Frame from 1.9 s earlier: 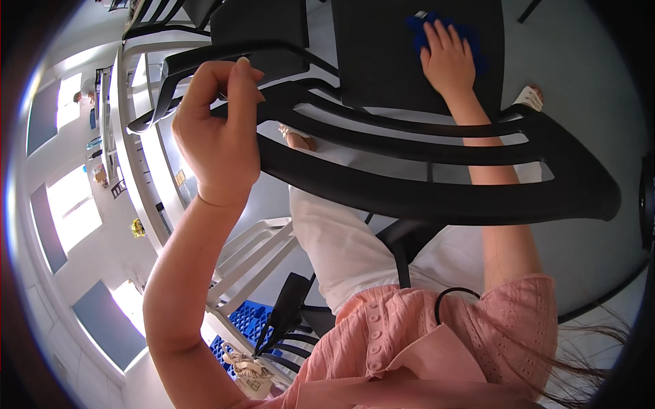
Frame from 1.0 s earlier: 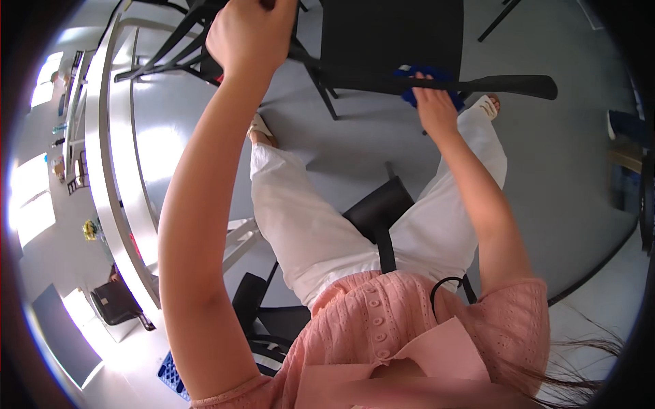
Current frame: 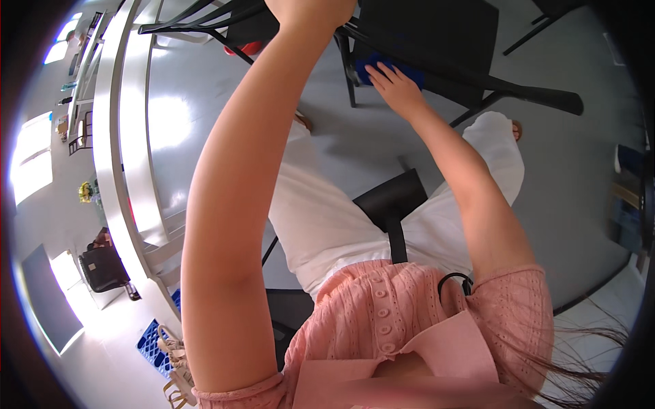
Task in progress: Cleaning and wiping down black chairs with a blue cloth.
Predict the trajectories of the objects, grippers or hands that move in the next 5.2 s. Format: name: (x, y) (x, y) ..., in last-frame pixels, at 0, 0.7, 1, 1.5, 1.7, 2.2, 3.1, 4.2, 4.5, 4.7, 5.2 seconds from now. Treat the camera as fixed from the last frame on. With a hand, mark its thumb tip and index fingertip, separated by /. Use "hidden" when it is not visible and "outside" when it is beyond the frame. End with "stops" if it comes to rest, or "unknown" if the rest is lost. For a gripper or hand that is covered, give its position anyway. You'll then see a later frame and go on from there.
blue cloth: (389, 72) (404, 123) (372, 136) (345, 119) (371, 80) (393, 83) (398, 60) (373, 83) (419, 36) (392, 66) (402, 35)
black plastic chair with slatted back: (430, 56) (416, 46) (416, 46) (432, 61) (440, 65) (440, 71) (444, 72) (439, 66) (446, 72) (435, 69) (448, 78)
left hand: outside (345, 95)/(348, 88) (347, 120)/(369, 115) (326, 106)/(344, 102) (350, 76)/(375, 68) (397, 92)/(394, 81) (376, 63)/(394, 66) (342, 73)/(370, 68) (361, 30)/(407, 32) (366, 52)/(392, 59) (353, 36)/(398, 32)
right hand: (383, 86)/(373, 73) (401, 110)/(398, 99) (382, 68)/(378, 24) (508, 122)/(505, 103) (518, 134)/(513, 120) (519, 137)/(513, 123) (512, 128)/(512, 121) (511, 119)/(515, 111) (512, 124)/(515, 117) stops

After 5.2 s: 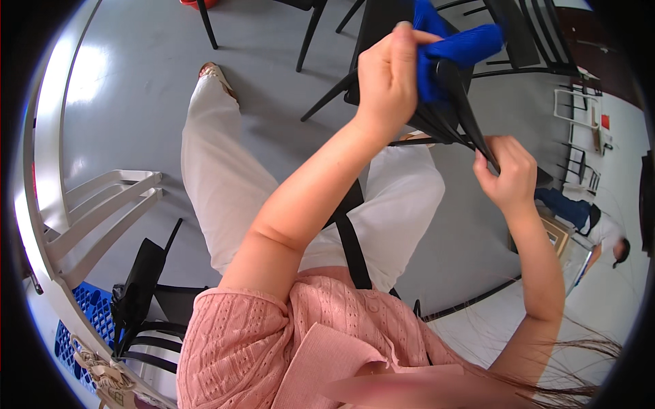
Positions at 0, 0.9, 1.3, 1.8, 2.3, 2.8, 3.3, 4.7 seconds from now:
blue cloth: (442, 49) (392, 36) (330, 98) outside (345, 57) (365, 3) (340, 54) (404, 71)
black plastic chair with slatted back: (425, 92) (421, 72) (403, 48) (415, 44) (407, 47) (421, 49) (414, 49) (446, 99)
left hand: (402, 26)/(431, 42) (362, 33)/(381, 35) (306, 70)/(320, 81) outside (345, 56)/(339, 53) (365, 28)/(368, 1) (331, 54)/(333, 30) (395, 80)/(410, 56)
right hand: (483, 152)/(486, 147) (481, 129)/(485, 125) (465, 71)/(476, 66) (457, 67)/(465, 65) (453, 56)/(461, 52) (446, 57)/(451, 44) (448, 53)/(452, 41) (445, 50)/(457, 50)

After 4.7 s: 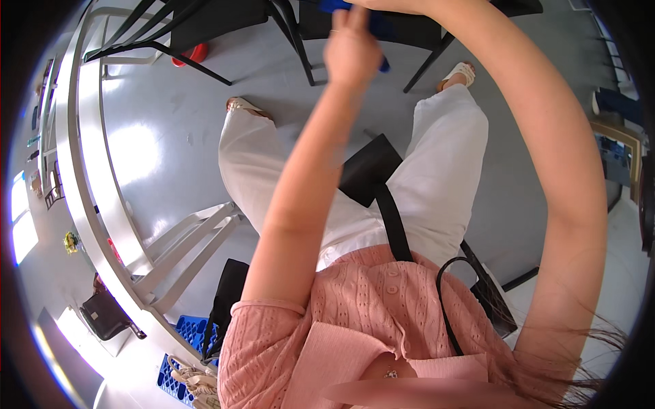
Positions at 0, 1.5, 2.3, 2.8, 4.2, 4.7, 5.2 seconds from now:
blue cloth: (366, 22) (437, 31) (289, 35) (303, 12) outside (413, 28) (370, 15)
black plastic chair with slatted back: (394, 22) (372, 21) (372, 17) (373, 15) (370, 8) (358, 7) (380, 11)
left hand: (364, 35)/(362, 7) (452, 52)/(455, 26) (284, 40)/(252, 21) (288, 10)/outside (272, 12)/outside (441, 45)/(440, 19) (361, 29)/outside

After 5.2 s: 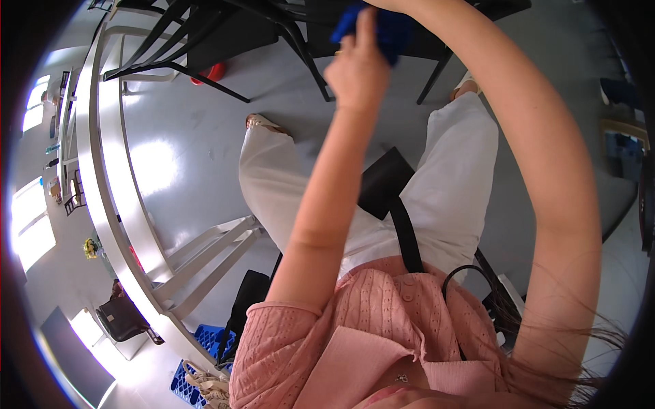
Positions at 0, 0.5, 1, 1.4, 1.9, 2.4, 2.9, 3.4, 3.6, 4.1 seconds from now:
blue cloth: (377, 31) (346, 25) (384, 31) (305, 25) (413, 34) (331, 28) (402, 35) (368, 25) (356, 23) (353, 18)
black plastic chair with slatted back: (384, 27) (386, 28) (364, 22) (373, 24) (363, 23) (384, 25) (377, 22) (375, 23) (391, 26) (399, 29)
left hand: (369, 45)/(360, 8) (365, 41)/(348, 6) (394, 51)/(396, 16) (305, 32)/outside (425, 56)/(425, 18) (340, 42)/(324, 4) (395, 29)/(395, 11) (390, 14)/(368, 1) (363, 8)/(349, 6) (380, 14)/(353, 3)

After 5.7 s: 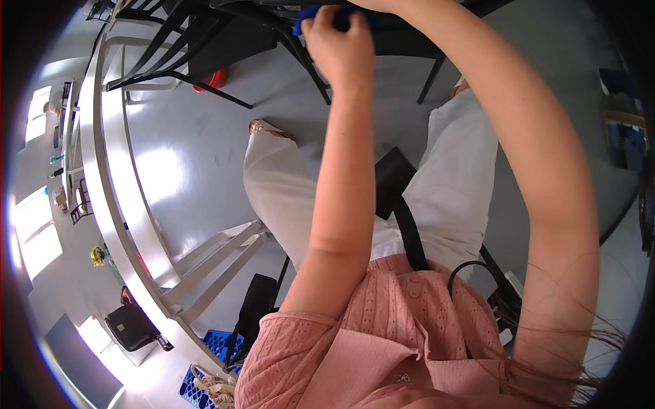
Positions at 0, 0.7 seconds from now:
blue cloth: (331, 20) (375, 22)
black plastic chair with slatted back: (384, 29) (352, 26)
left hand: (352, 13)/(330, 10) (402, 18)/(391, 11)

